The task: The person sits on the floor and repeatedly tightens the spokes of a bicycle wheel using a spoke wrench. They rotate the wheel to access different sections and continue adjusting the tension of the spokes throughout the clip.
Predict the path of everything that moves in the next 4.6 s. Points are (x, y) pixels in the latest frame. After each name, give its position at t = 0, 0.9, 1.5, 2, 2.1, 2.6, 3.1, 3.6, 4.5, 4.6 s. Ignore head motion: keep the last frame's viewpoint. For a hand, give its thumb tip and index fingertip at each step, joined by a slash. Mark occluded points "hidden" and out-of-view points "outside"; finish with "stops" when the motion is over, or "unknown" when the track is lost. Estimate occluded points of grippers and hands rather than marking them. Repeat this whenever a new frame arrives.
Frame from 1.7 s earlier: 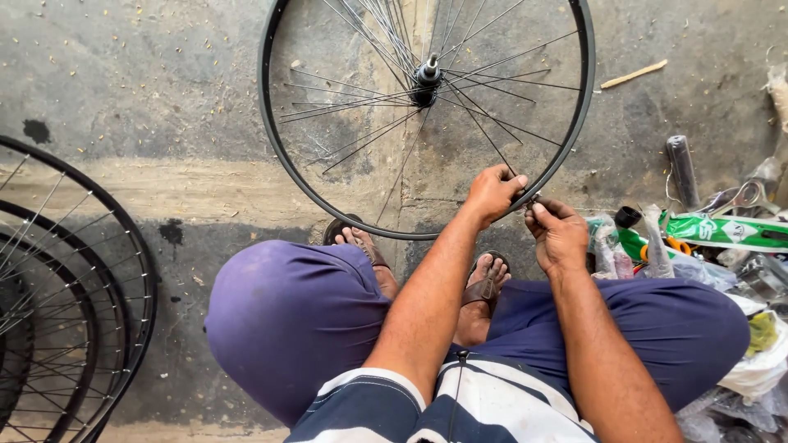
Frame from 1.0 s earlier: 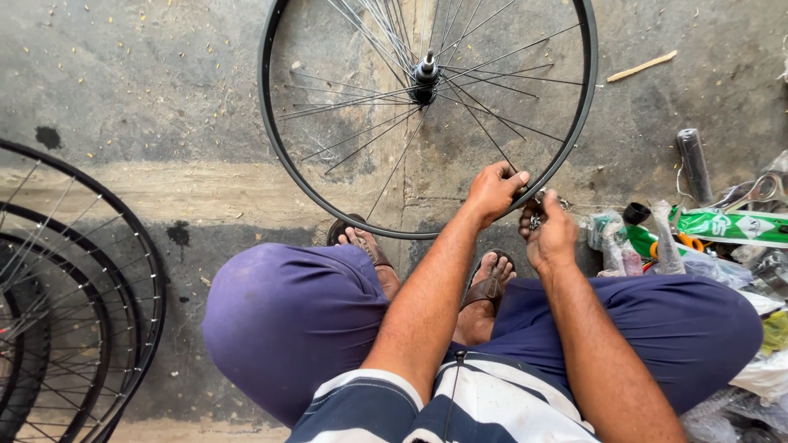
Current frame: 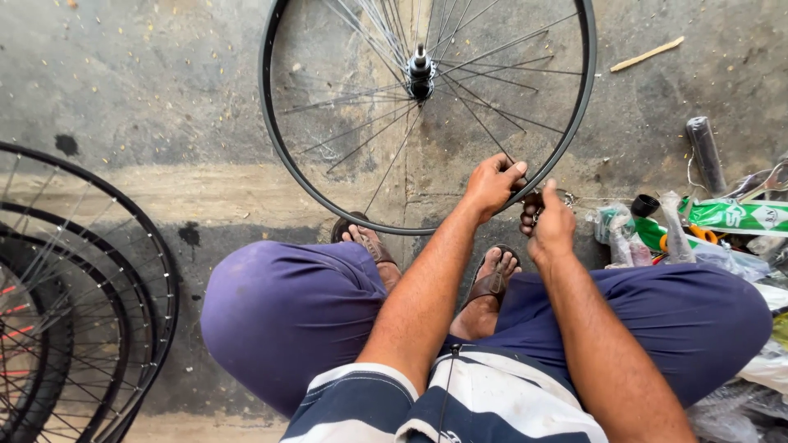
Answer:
black bicycle wheel with loose spokes: (426, 71) (417, 66) (414, 63) (418, 62) (417, 60) (417, 63) (415, 72) (414, 70) (410, 58) (409, 57)
left hand: (525, 164)/(520, 174) (514, 155)/(512, 167) (500, 121)/(501, 135) (394, 95)/(388, 79) (389, 97)/(387, 90) (506, 77)/(477, 64) (443, 98)/(442, 93) (377, 95)/(377, 90) (399, 56)/(405, 61) (370, 54)/(374, 57)
right hand: (552, 184)/(533, 202) (537, 181)/(530, 197) (533, 163)/(524, 163) (566, 139)/(532, 158) (564, 137)/(530, 157) (517, 158)/(519, 162) (522, 146)/(526, 152) (524, 136)/(531, 140) stops

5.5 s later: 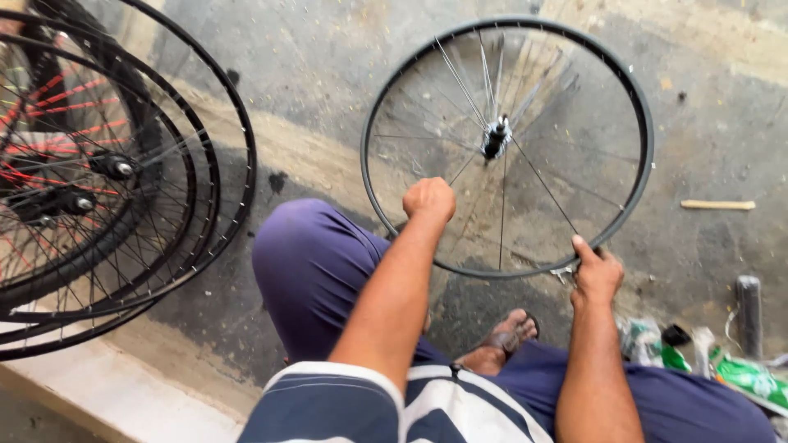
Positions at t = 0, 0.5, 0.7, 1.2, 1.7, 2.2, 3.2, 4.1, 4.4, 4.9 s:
handful of small metal spoke nipples: hidden (593, 271) (602, 274) (605, 278) (609, 282) (613, 286) (585, 287) (560, 276) (562, 276) (564, 289)
left hand: (446, 192)/(441, 194) (544, 248)/(538, 251) (543, 241)/(531, 240) (545, 241)/(532, 242) (535, 244)/(526, 241) (561, 266)/(557, 266) (564, 248)/(559, 251) stops
right hand: (577, 239)/(580, 246) (594, 244)/(595, 247) (600, 246)/(600, 248) (585, 237)/(589, 243) (586, 250)/(592, 252) (618, 269)/(617, 261) (594, 282)/(589, 277) (569, 275)/(574, 269) (572, 275)/(576, 268) (572, 267)/(566, 268)

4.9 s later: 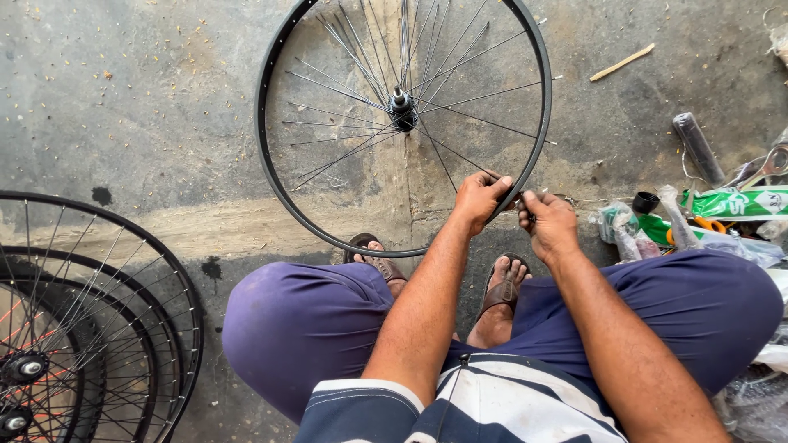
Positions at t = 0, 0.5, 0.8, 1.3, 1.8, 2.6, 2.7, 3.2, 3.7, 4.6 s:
black bicycle wheel with loose spokes: (403, 112) (406, 113) (407, 111) (408, 111) (410, 111) (421, 102) (424, 98) (421, 103) (417, 104) (410, 109)
handful of small metal spoke nipples: (531, 217) hidden hidden hidden hidden hidden hidden (595, 205) (581, 215) hidden
left hand: (508, 179)/(505, 183) (509, 178)/(506, 183) (509, 176)/(506, 182) (510, 175)/(507, 181) (506, 166)/(507, 177) (501, 180)/(500, 179) (507, 201)/(506, 198) (538, 174)/(531, 179) (540, 172)/(538, 176) (523, 175)/(520, 178)
right hand: (528, 193)/(523, 197) (536, 185)/(525, 197) (535, 182)/(527, 198) (533, 182)/(529, 196) (532, 185)/(524, 185) (555, 172)/(546, 171) (561, 166)/(554, 164) (601, 188)/(600, 184) (581, 197)/(574, 188) (544, 197)/(544, 191)

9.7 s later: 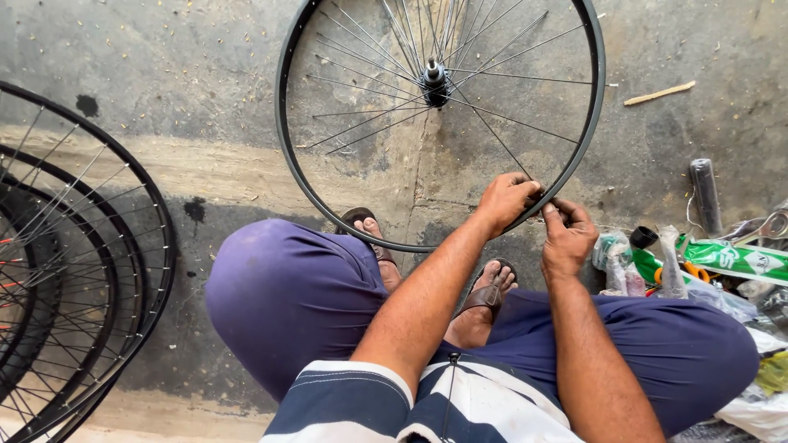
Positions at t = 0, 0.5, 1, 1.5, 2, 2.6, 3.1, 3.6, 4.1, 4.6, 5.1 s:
black bicycle wheel with loose spokes: (438, 89) (439, 90) (450, 94) (449, 94) (407, 106) (393, 126) (404, 124) (401, 111) stops
left hand: (537, 185)/(538, 191) (544, 185)/(540, 197) (419, 106)/(406, 96) (422, 61)/(414, 64) (351, 100)/(350, 108) (408, 182)/(415, 194) (480, 182)/(472, 185) (519, 170)/(521, 176) (526, 168)/(527, 176) (527, 169)/(530, 175) (523, 168)/(521, 170)
right hand: (547, 205)/(553, 200) (557, 206)/(562, 198) (541, 183)/(543, 190) (538, 185)/(538, 193) (510, 175)/(510, 184) (514, 150)/(517, 159) (538, 139)/(537, 157) (593, 171)/(592, 160) (579, 201)/(580, 200) (570, 208)/(574, 200) (554, 193)/(557, 184)

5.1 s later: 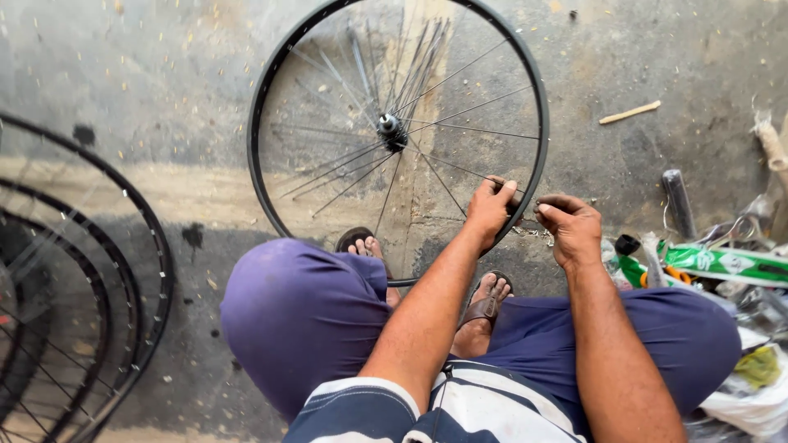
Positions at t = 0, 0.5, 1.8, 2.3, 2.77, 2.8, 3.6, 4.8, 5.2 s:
right hand: (544, 205)/(546, 197) (531, 199)/(534, 192) (527, 194)/(524, 197) (533, 188)/(526, 203) (533, 190)/(528, 200) (532, 191)/(527, 200) (535, 192)/(527, 189) (533, 206)/(528, 202) (528, 211)/(523, 203)

